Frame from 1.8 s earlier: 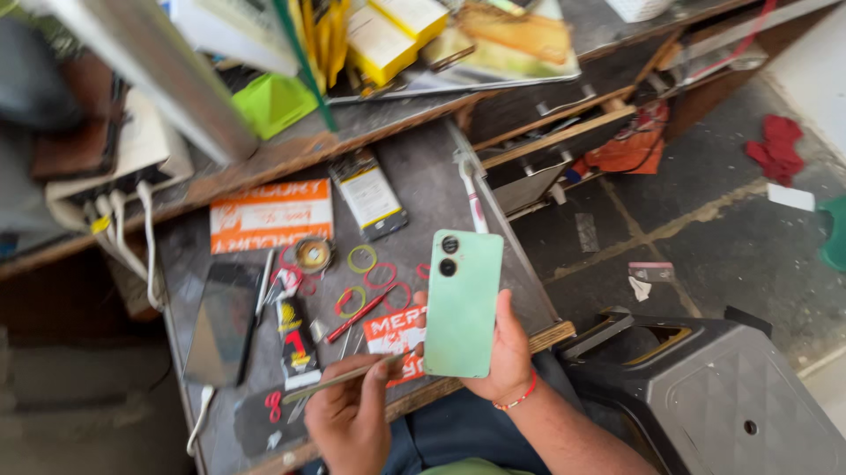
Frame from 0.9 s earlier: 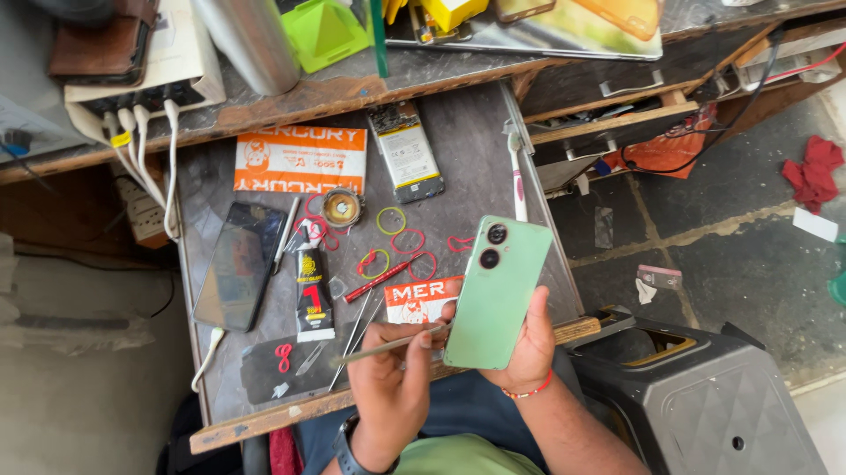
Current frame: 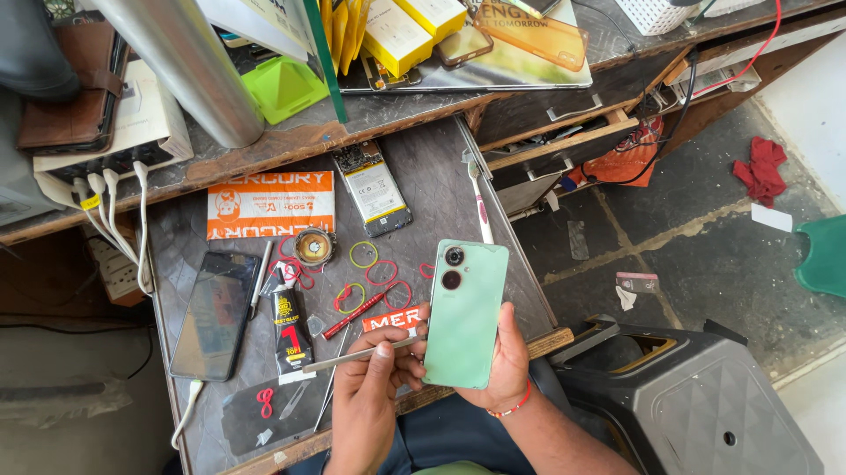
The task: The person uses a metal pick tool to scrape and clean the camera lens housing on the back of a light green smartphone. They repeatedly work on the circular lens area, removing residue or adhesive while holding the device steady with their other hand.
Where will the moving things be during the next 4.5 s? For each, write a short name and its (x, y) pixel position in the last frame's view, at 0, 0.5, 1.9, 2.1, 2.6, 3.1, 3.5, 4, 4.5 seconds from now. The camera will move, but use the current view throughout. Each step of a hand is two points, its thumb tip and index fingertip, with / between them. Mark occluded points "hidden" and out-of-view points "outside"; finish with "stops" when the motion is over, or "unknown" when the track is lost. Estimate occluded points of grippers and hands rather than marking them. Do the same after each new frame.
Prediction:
light green phone back cover: (465, 314) (454, 323) (281, 370) (284, 372) (295, 364) (408, 366) (421, 389) (471, 369) (472, 391)
opened smartphone body with green frame: hidden (426, 310) (431, 328) (430, 334) (421, 325) (427, 307) stops
metal pick tool: (361, 354) (376, 395) (245, 471) (246, 474) (252, 462) (349, 437) (334, 433) (303, 439) (345, 444)
left hand: (384, 344)/(405, 336) (417, 365)/(419, 358) (274, 418)/(258, 425) (275, 420)/(259, 425) (283, 411)/(269, 416) (380, 408)/(368, 403) (353, 406)/(361, 375) (341, 401)/(354, 377) (368, 418)/(375, 397)
right hand: (514, 302)/(437, 300) (498, 308)/(426, 297) (435, 338)/(393, 308) (435, 350)/(382, 318) (429, 359)/(393, 299) (413, 343)/(399, 327) (420, 365)/(418, 305) (504, 315)/(411, 331) (447, 423)/(435, 331)

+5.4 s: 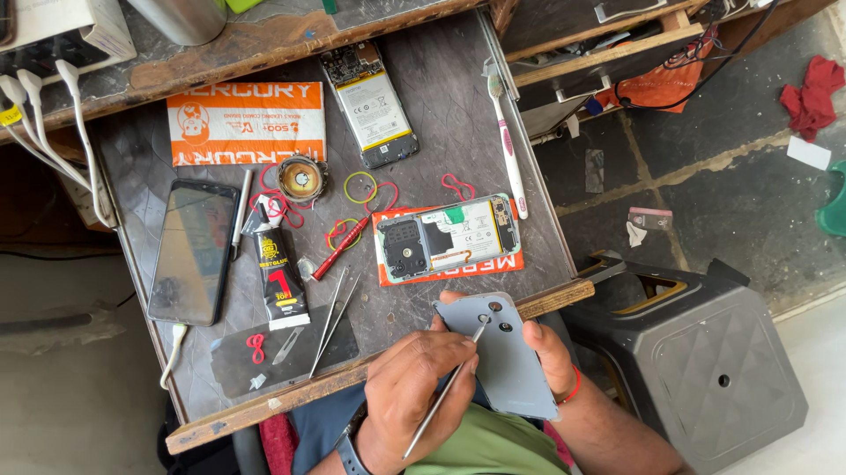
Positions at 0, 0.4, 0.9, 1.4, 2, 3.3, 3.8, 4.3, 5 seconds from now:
light green phone back cover: (500, 354) (499, 348) (489, 361) (478, 364) (470, 364) (487, 375) (488, 376) (489, 378) (487, 366)
metal pick tool: (446, 389) (397, 397) (394, 381) (374, 360) (367, 345) (389, 302) (396, 295) (399, 296) (382, 311)
left hand: (473, 358)/(466, 350) (437, 369)/(433, 361) (428, 360)/(424, 348) (417, 334)/(406, 334) (411, 332)/(409, 329) (422, 323)/(419, 326) (427, 322)/(422, 324) (427, 325)/(425, 328) (422, 332)/(418, 336)
right hand: (536, 324)/(459, 298) (507, 388)/(481, 266) (478, 339)/(473, 310) (467, 336)/(456, 325) (462, 339)/(443, 327) (464, 351)/(452, 355) (461, 350)/(453, 357) (460, 350)/(458, 359) (458, 351)/(449, 345)

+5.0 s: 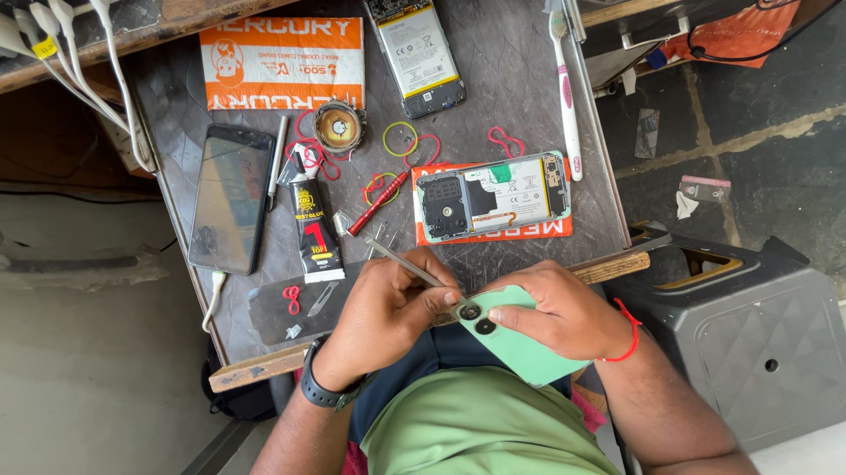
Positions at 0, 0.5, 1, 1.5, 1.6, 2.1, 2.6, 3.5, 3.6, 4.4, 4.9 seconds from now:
light green phone back cover: (522, 335) (521, 337) (521, 311) (509, 287) (510, 272) (513, 254) (508, 257) (511, 272) (511, 272) (510, 269) (514, 276)
metal pick tool: (415, 269) (432, 257) (424, 346) (376, 248) (379, 262) (390, 240) (386, 256) (410, 216) (414, 216) (403, 240) (427, 221)
left hand: (456, 295)/(451, 298) (458, 288)/(456, 290) (455, 321)/(462, 309) (424, 260)/(423, 259) (428, 256)/(423, 252) (432, 239)/(430, 238) (432, 239)/(425, 238) (443, 236)/(442, 240) (446, 237)/(445, 240) (442, 246)/(436, 245) (452, 246)/(445, 241)
right hand: (492, 316)/(482, 309) (491, 315)/(477, 312) (503, 282)/(483, 277) (479, 272)/(461, 268) (478, 252)/(460, 248) (479, 237)/(464, 235) (476, 240)/(464, 232) (472, 250)/(462, 251) (471, 251)/(461, 249) (473, 254)/(461, 250) (473, 262)/(461, 257)

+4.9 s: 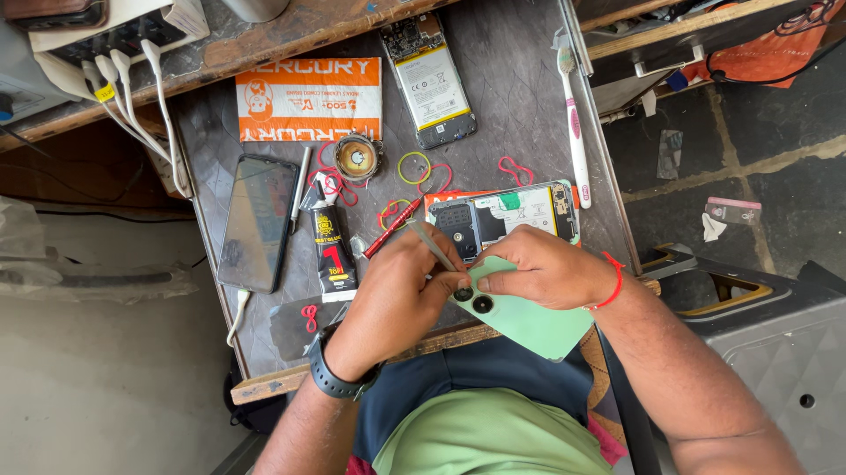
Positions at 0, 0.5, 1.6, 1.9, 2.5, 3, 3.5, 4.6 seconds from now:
light green phone back cover: (525, 306) (522, 297) (529, 310) (531, 308) (531, 306) (531, 322) (538, 319) (439, 268)
metal pick tool: (438, 252) (423, 347) (456, 256) (451, 297) (437, 277) (489, 266) (489, 292) (478, 341)
left hand: (461, 276)/(455, 271) (445, 330)/(455, 313) (473, 283)/(469, 278) (463, 307)/(472, 298) (462, 293)/(460, 291) (483, 305)/(478, 283) (479, 317)/(491, 299) (495, 344)/(497, 277)
right hand: (484, 291)/(473, 286) (488, 279)/(475, 276) (484, 294)/(480, 292) (484, 291)/(476, 292) (490, 295)/(477, 289) (485, 309)/(478, 306) (495, 298)/(488, 302) (508, 268)/(495, 244)

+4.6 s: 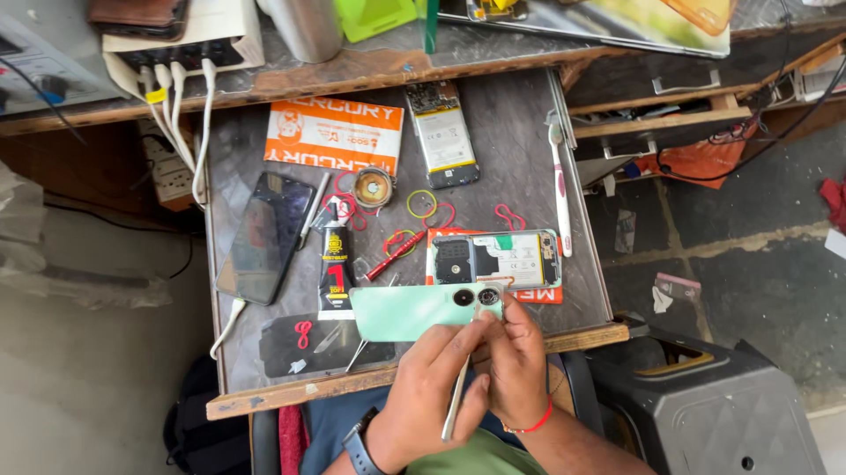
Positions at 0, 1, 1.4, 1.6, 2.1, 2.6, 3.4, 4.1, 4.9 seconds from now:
light green phone back cover: (426, 311) (423, 308) (440, 301) (438, 302) (441, 299) (439, 300) (446, 295) (442, 301) (438, 301)
metal pick tool: (461, 376) (463, 321) (473, 326) (474, 325) (477, 325) (478, 324) (484, 325) (484, 319) (483, 314)
left hand: (475, 380)/(481, 319) (466, 330)/(474, 342) (474, 334)/(471, 344) (476, 336)/(472, 350) (476, 336)/(475, 348) (480, 334)/(481, 351) (483, 335)/(487, 358) (486, 328)/(485, 339) (479, 334)/(471, 332)
right hand: (486, 315)/(475, 293) (486, 328)/(464, 331) (497, 316)/(485, 297) (497, 317)/(484, 299) (496, 319)/(483, 303) (496, 319)/(482, 308) (500, 322)/(485, 313) (498, 320)/(486, 306) (496, 313)/(486, 302)

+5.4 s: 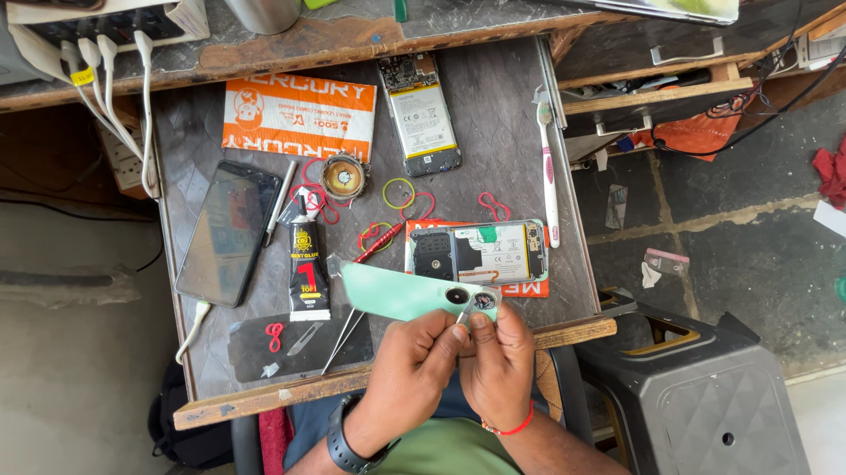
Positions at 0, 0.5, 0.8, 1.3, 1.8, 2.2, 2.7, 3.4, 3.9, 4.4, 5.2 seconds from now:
light green phone back cover: (420, 294) (414, 303) (412, 306) (406, 320) (405, 326) (407, 316) (403, 321) (407, 341) (414, 354) (563, 411) (418, 367)
metal pick tool: (460, 318) (464, 313) (466, 312) (437, 315) (443, 315) (440, 307) (434, 313) (444, 314) hidden hidden hidden
left hand: (460, 327)/(461, 346) (461, 332)/(446, 335) (446, 343)/(445, 328) (428, 330)/(411, 335) (429, 331)/(419, 333) (437, 321)/(418, 328) (435, 321)/(410, 340) (411, 345)/(406, 341) (400, 338)/(407, 334) (571, 396)/(575, 395) (403, 326)/(403, 323)
right hand: (479, 317)/(466, 305) (478, 317)/(464, 303) (477, 317)/(466, 299) (460, 321)/(445, 305) (462, 323)/(447, 306) (463, 316)/(447, 294) (455, 318)/(442, 295) (456, 323)/(441, 300) (460, 328)/(445, 300) (617, 405)/(617, 378) (451, 313)/(427, 306)

